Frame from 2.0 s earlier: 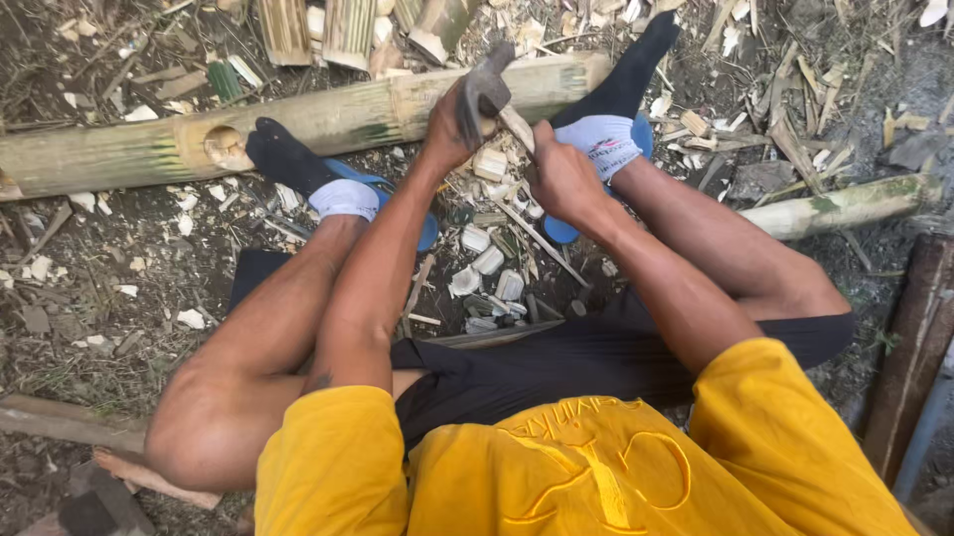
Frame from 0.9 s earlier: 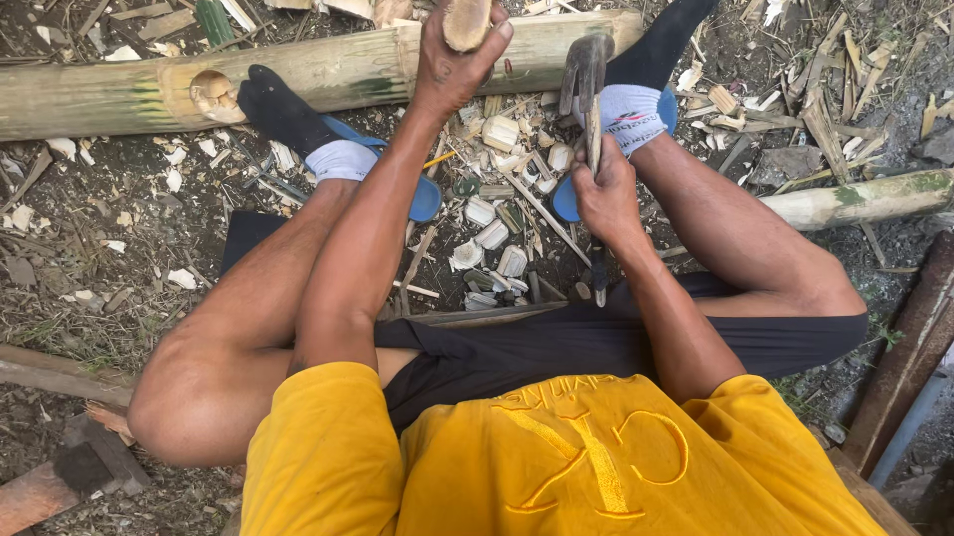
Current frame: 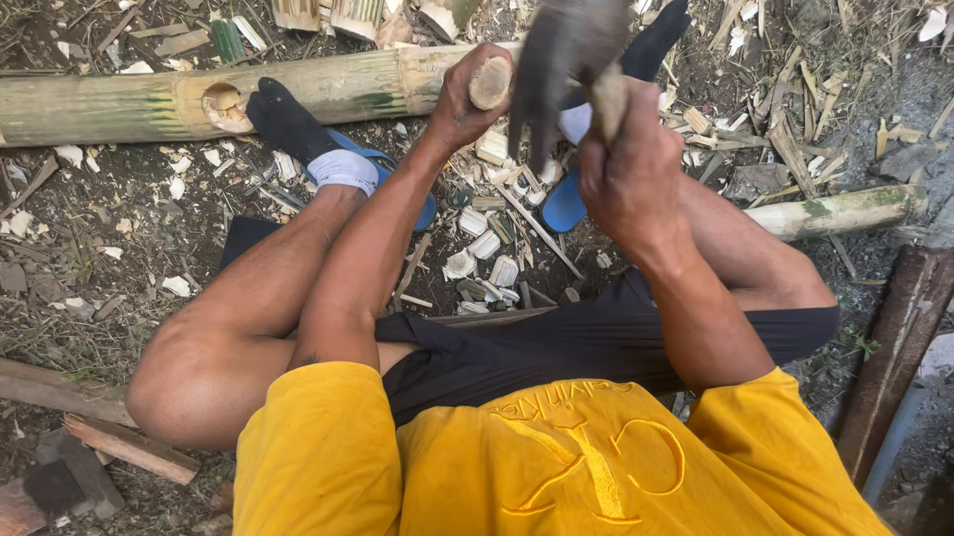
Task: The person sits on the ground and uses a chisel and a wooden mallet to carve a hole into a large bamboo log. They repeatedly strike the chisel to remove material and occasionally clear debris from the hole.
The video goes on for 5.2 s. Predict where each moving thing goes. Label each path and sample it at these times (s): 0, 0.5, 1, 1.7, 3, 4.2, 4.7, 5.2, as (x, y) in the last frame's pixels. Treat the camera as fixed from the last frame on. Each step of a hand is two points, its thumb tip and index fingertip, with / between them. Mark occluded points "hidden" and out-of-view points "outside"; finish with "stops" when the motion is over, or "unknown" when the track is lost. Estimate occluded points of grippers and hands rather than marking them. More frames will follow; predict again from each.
claw hammer with wooden handle: (593, 71) (559, 47) (543, 85) (559, 127) (420, 43) (475, 56) (485, 95) (587, 98)
wooden-handled chisel: (489, 83) (484, 88) (483, 59) (420, 45) (425, 77) (464, 73) stops
left hand: (515, 90)/(513, 64) (515, 112)/(510, 66) (505, 79)/(492, 31) (443, 34)/(422, 21) (464, 71)/(445, 60) (492, 73)/(468, 47) (502, 95)/(476, 62) (499, 89)/(477, 65)
right hand: (595, 125)/(610, 101) (588, 134)/(601, 96) (554, 147)/(558, 127) (561, 174)/(559, 168) (494, 69)/(494, 60) (532, 91)/(532, 79) (536, 129)/(535, 110) (560, 100)/(563, 81)

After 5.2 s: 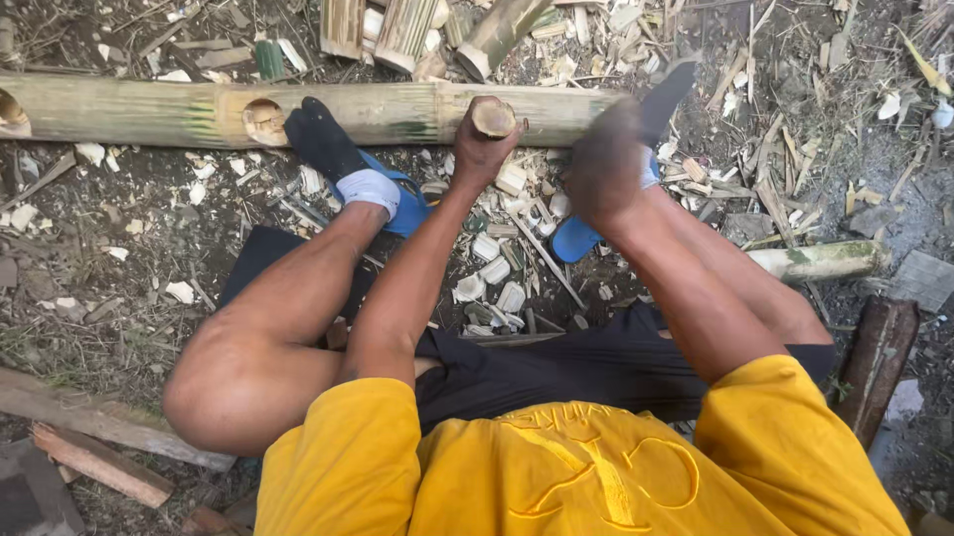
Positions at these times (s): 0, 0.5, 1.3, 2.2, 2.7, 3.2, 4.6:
claw hammer with wooden handle: (608, 146) (570, 159) (613, 157) (537, 93) (531, 108) (606, 106) (673, 103)
wooden-handled chisel: (492, 119) (479, 105) (515, 77) (497, 104) (494, 112) (491, 120) (504, 186)
left hand: (519, 131)/(500, 109) (510, 116)/(493, 93) (544, 74)/(527, 68) (529, 105)/(520, 87) (524, 126)/(514, 91) (515, 130)/(512, 112) (528, 170)/(526, 161)
right hand: (583, 146)/(587, 130) (563, 205)/(563, 197) (585, 210)/(589, 202) (589, 141)/(592, 121) (577, 142)/(583, 123) (603, 142)/(611, 122) (647, 145)/(666, 136)

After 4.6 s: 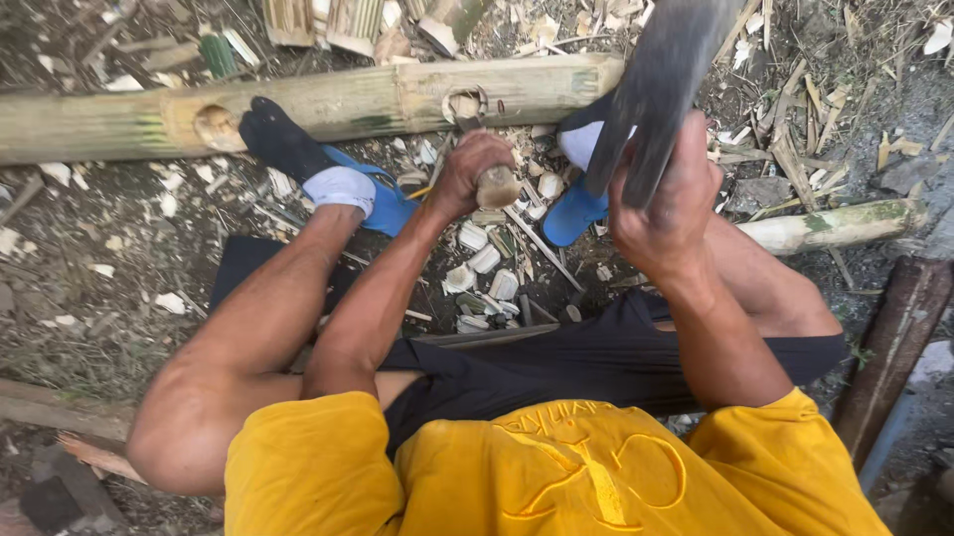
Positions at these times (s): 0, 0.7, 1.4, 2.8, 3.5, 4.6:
claw hammer with wooden handle: (659, 97) (544, 148) (619, 74) (495, 92) (514, 119) (603, 70)
wooden-handled chisel: (489, 176) (417, 51) (457, 58) (460, 89) (461, 82) (420, 57)
left hand: (515, 157)/(511, 148) (445, 39)/(402, 32) (489, 54)/(469, 43) (502, 98)/(479, 59) (493, 110)/(474, 66) (457, 46)/(441, 42)
right hand: (630, 146)/(651, 137) (558, 198)/(565, 179) (607, 112)/(615, 101) (538, 136)/(540, 116) (540, 188)/(546, 168) (592, 103)/(587, 98)

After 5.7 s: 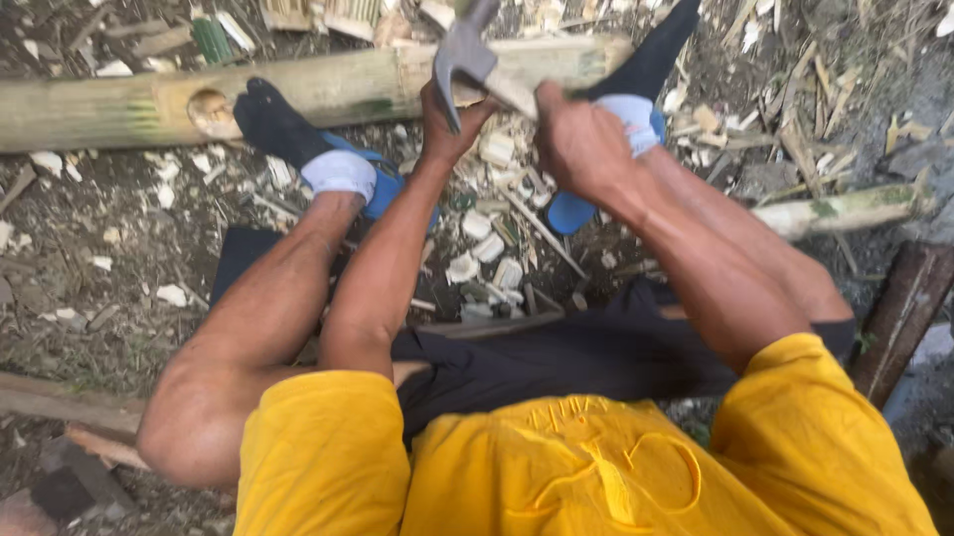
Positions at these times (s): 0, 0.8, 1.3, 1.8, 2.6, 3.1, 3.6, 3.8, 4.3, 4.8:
claw hammer with wooden handle: (495, 82) (607, 73) (525, 110) (519, 155) (661, 171) (524, 164) (538, 133) (704, 245) (564, 135) (557, 158)
wooden-handled chisel: (465, 95) (447, 75) (447, 53) (475, 138) (447, 123) (465, 144) (472, 143) (484, 125) (459, 26) (389, 85)
left hand: (494, 89)/(476, 68) (477, 66)/(467, 61) (474, 65)/(452, 49) (504, 145)/(505, 127) (480, 111)/(469, 101) (501, 135)/(497, 120) (502, 132)/(489, 97) (507, 130)/(504, 108) (490, 43)/(473, 29) (428, 85)/(400, 66)
right hand: (548, 120)/(548, 105) (609, 136)/(620, 122) (554, 166)/(563, 145) (553, 186)/(550, 170) (585, 203)/(610, 181) (549, 205)/(557, 181) (552, 175)/(566, 170) (570, 179)/(580, 171) (556, 172)/(559, 185) (557, 191)/(556, 203)

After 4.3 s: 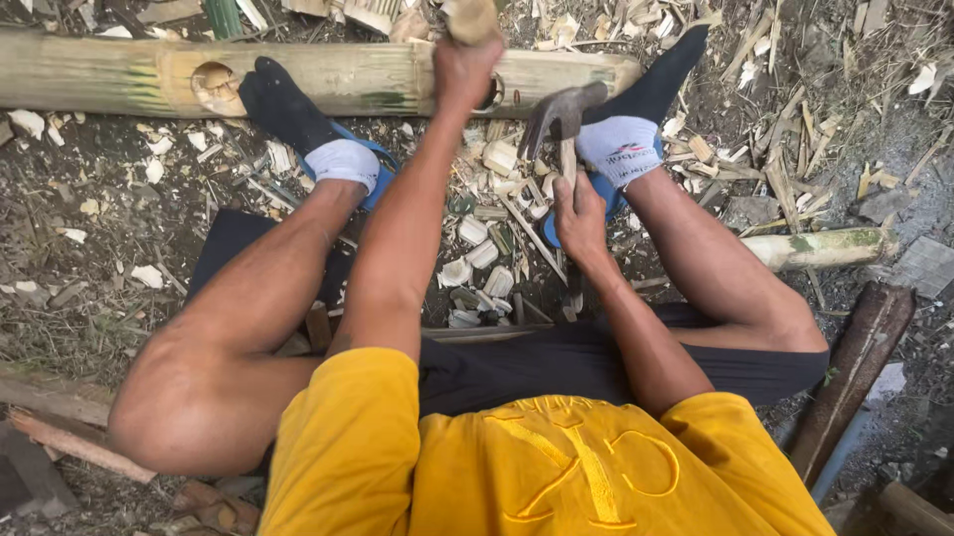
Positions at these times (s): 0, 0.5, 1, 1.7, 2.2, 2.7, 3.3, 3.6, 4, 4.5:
claw hammer with wooden handle: (568, 141) (562, 162) (620, 123) (514, 135) (592, 112) (606, 119) (566, 182) (541, 150) (574, 180) (513, 247)
wooden-handled chisel: (473, 27) (403, 76) (457, 99) (465, 104) (490, 73) (431, 59) (494, 156) (455, 86) (492, 148) (486, 167)
left hand: (502, 47)/(485, 32) (442, 80)/(415, 58) (490, 107)/(472, 87) (489, 127)/(481, 93) (504, 92)/(490, 59) (484, 89)/(457, 56) (512, 150)/(512, 127) (470, 79)/(457, 63) (477, 147)/(506, 127) (471, 167)/(496, 173)
right hand: (559, 176)/(559, 190) (561, 194)/(557, 206) (606, 176)/(601, 161) (520, 160)/(539, 154) (592, 144)/(593, 162) (608, 166)/(611, 178) (564, 193)/(579, 193) (546, 180)/(563, 185) (573, 206)/(591, 219) (533, 261)/(565, 254)

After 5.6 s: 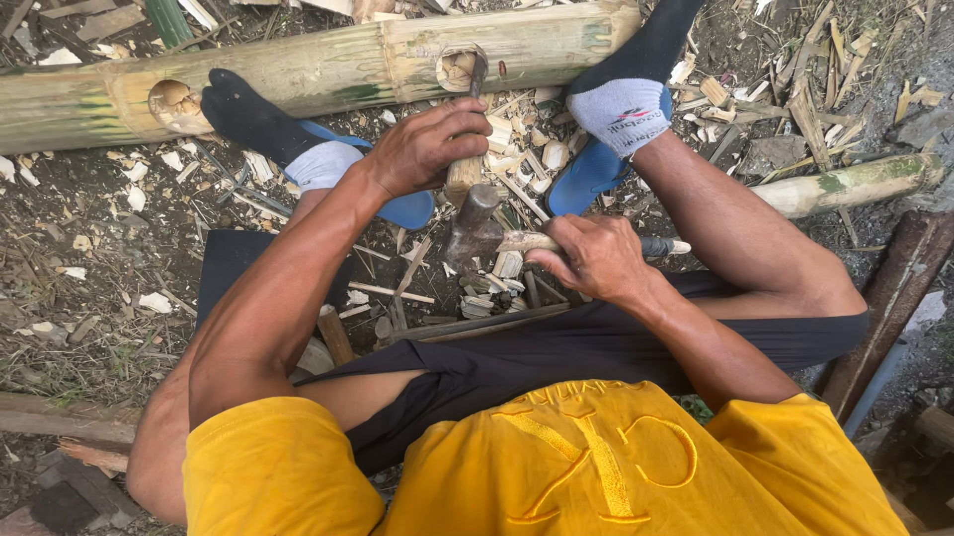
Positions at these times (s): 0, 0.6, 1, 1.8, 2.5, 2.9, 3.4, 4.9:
claw hammer with wooden handle: (507, 240) (507, 236) (507, 238) (531, 329) (508, 223) (496, 265) (496, 270) (495, 319)
wooden-handled chisel: (467, 149) (468, 150) (476, 138) (488, 131) (501, 131) (477, 152) (477, 151) (471, 121)
left hand: (456, 141)/(482, 148) (454, 144)/(485, 150) (459, 133)/(495, 135) (471, 124)/(505, 116) (489, 122)/(517, 122) (465, 151)/(492, 152) (452, 142)/(490, 138) (456, 121)/(495, 101)
right hand: (528, 258)/(564, 245) (525, 248)/(562, 238) (515, 244)/(554, 225) (526, 276)/(549, 244) (525, 237)/(559, 225) (511, 280)/(552, 264) (512, 287)/(544, 271) (507, 297)/(542, 262)

